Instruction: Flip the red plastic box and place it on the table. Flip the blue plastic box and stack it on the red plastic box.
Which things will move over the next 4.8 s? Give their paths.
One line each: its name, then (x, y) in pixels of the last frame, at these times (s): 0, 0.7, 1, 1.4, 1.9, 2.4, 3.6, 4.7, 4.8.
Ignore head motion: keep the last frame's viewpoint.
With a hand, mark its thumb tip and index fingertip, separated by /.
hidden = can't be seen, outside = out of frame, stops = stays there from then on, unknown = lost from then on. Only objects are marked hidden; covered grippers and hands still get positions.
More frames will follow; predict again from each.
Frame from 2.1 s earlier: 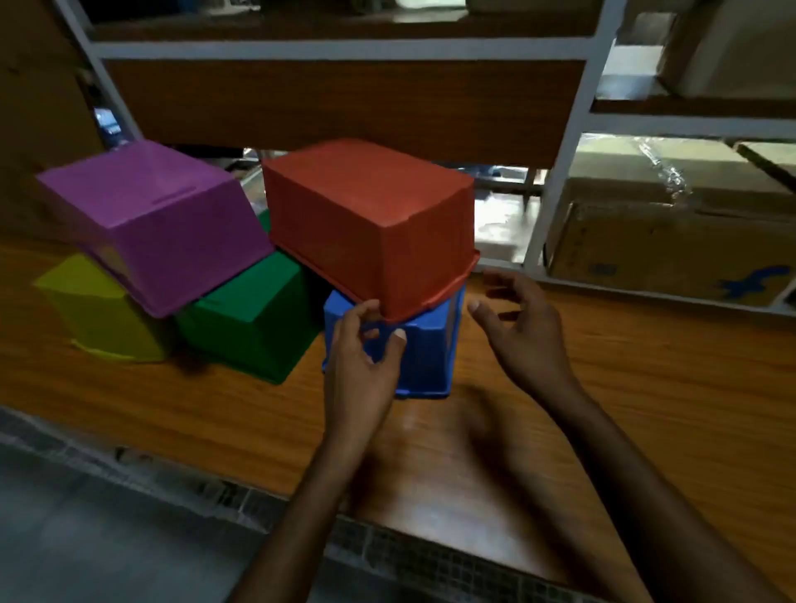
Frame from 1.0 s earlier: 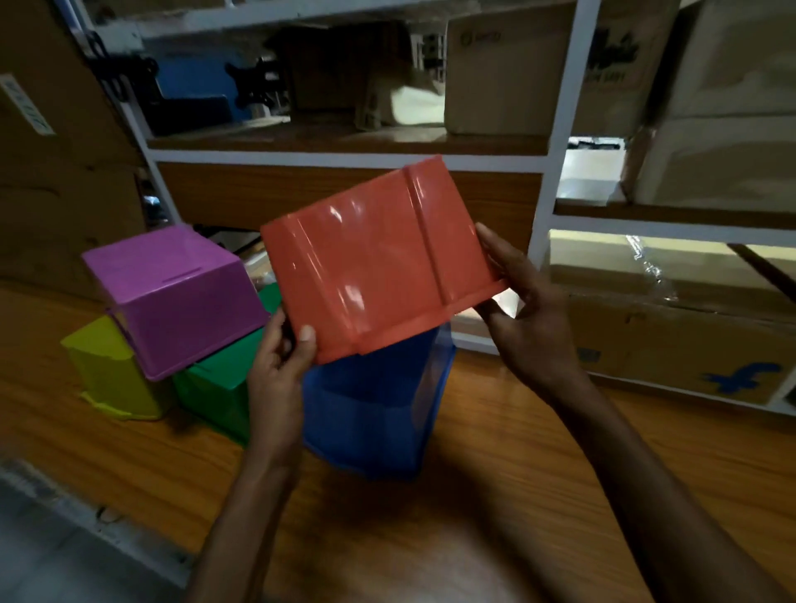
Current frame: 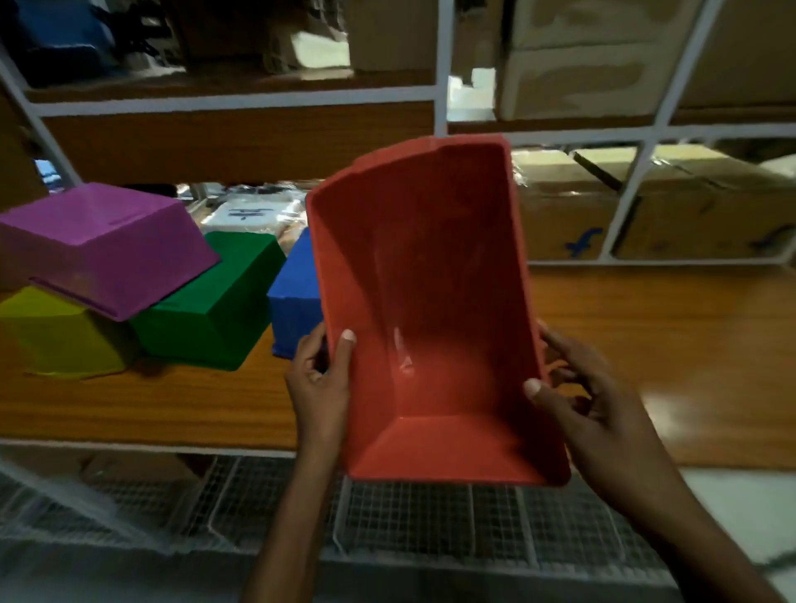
red plastic box: (435, 317) outside outside outside outside (791, 300) (760, 287) stops
left hand: (354, 336)/(352, 319) (765, 398)/(754, 394) outside outside outside/(789, 268) outside/(773, 270) outside outside outside
right hand: (534, 382)/(538, 319) outside outside outside outside outside outside outside outside

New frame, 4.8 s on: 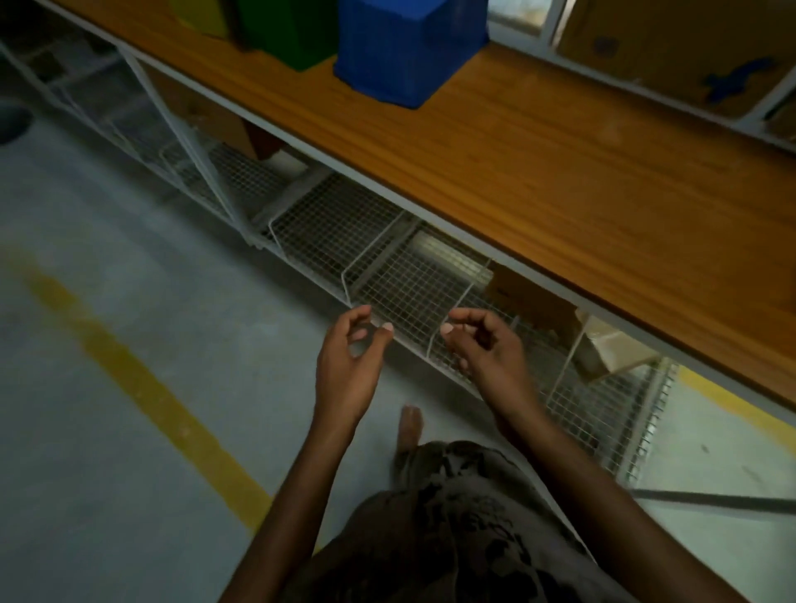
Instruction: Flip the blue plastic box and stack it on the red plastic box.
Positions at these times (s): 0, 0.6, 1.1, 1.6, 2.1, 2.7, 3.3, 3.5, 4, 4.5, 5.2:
blue plastic box: (410, 45) (410, 45) (410, 45) (438, 67) outside (501, 15) (446, 39) (451, 37) (457, 87) (499, 183) (576, 499)
left hand: (383, 318)/(368, 299) (323, 109)/(308, 92) (323, 43)/(319, 24) (344, 39)/(343, 17) outside outside (347, 14)/outside outside outside (371, 61)/(390, 9) (516, 375)/(570, 367)
right hand: (446, 320)/(447, 311) (376, 114)/(384, 103) (372, 55)/(396, 44) (384, 67)/(416, 46) outside outside (366, 2)/outside outside (411, 37)/outside (425, 154)/(466, 117) outside

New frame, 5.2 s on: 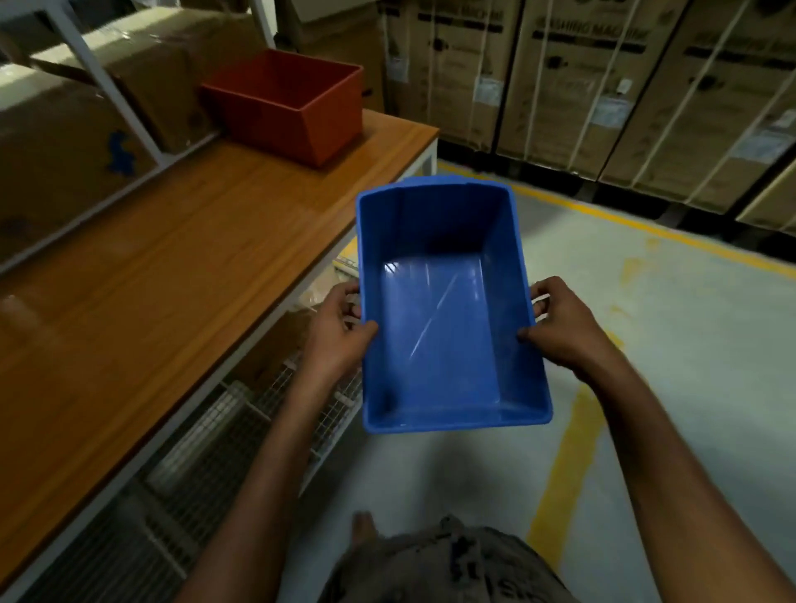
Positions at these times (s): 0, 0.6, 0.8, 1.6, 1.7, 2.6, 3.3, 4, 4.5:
blue plastic box: (448, 307) (519, 202) (516, 142) outside outside outside outside outside outside
left hand: (376, 321)/(371, 284) (460, 187)/(456, 167) (465, 131)/(457, 108) outside outside outside outside outside outside
right hand: (522, 332)/(528, 301) (581, 205)/(583, 182) (572, 139)/(573, 119) outside outside outside outside outside outside

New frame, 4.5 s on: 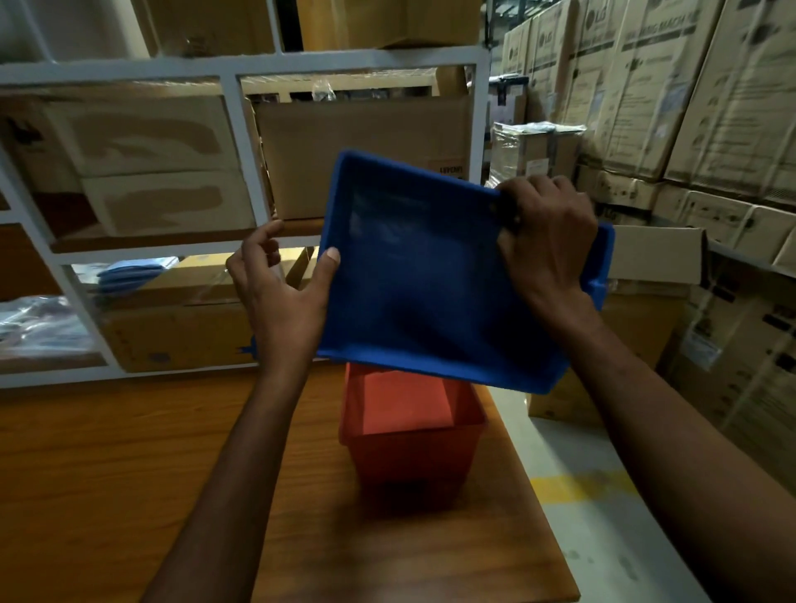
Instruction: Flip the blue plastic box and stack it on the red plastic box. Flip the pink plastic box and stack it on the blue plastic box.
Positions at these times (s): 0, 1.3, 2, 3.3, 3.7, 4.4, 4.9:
blue plastic box: (454, 274) (397, 246) (406, 347) (408, 369) (408, 369) (408, 369) hidden
left hand: (330, 252)/(274, 222) (316, 270)/(311, 241) (342, 327)/(346, 326) (360, 377)/(353, 351) (353, 533)/(339, 498) outside unknown
right hand: (519, 214)/(507, 194) (477, 274)/(481, 229) (462, 320)/(457, 312) (463, 381)/(462, 356) (458, 550)/(457, 507) outside unknown

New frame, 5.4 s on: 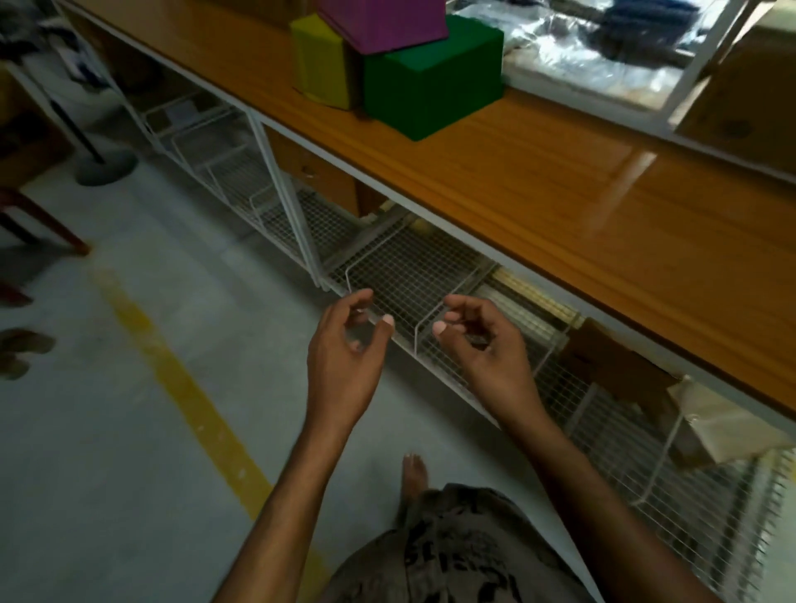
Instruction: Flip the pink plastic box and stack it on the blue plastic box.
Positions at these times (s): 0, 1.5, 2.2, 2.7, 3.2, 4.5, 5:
pink plastic box: (386, 21) (386, 21) outside outside outside (441, 79) (507, 200)
left hand: (387, 319)/(373, 291) outside outside outside outside outside (424, 102)/(453, 83)
right hand: (439, 325)/(445, 302) outside outside outside outside outside (464, 204)/(513, 160)

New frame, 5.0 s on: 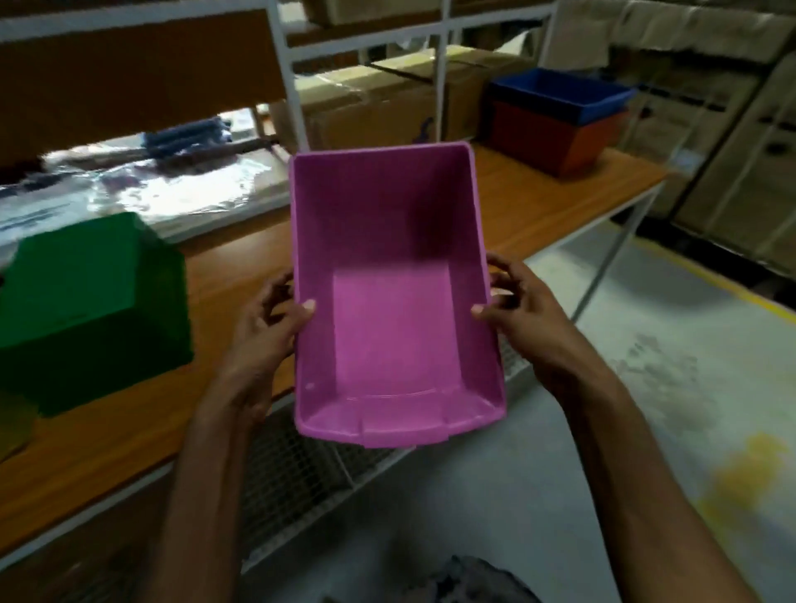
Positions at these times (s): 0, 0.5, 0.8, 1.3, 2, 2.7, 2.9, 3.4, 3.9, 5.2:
pink plastic box: (393, 296) (622, 358) (711, 340) (761, 257) outside (752, 10) (718, 0) outside (595, 48) outside
left hand: (314, 300)/(305, 265) (571, 355)/(550, 312) (641, 325)/(647, 284) (725, 217)/(726, 205) (765, 151)/(750, 140) (708, 16)/outside (682, 4)/outside (612, 2)/outside (565, 48)/(555, 46) outside
right hand: (478, 313)/(476, 257) (717, 417)/(729, 359) (774, 401)/outside outside outside (770, 33)/outside (732, 22)/outside (658, 8)/outside (621, 43)/(606, 35) outside

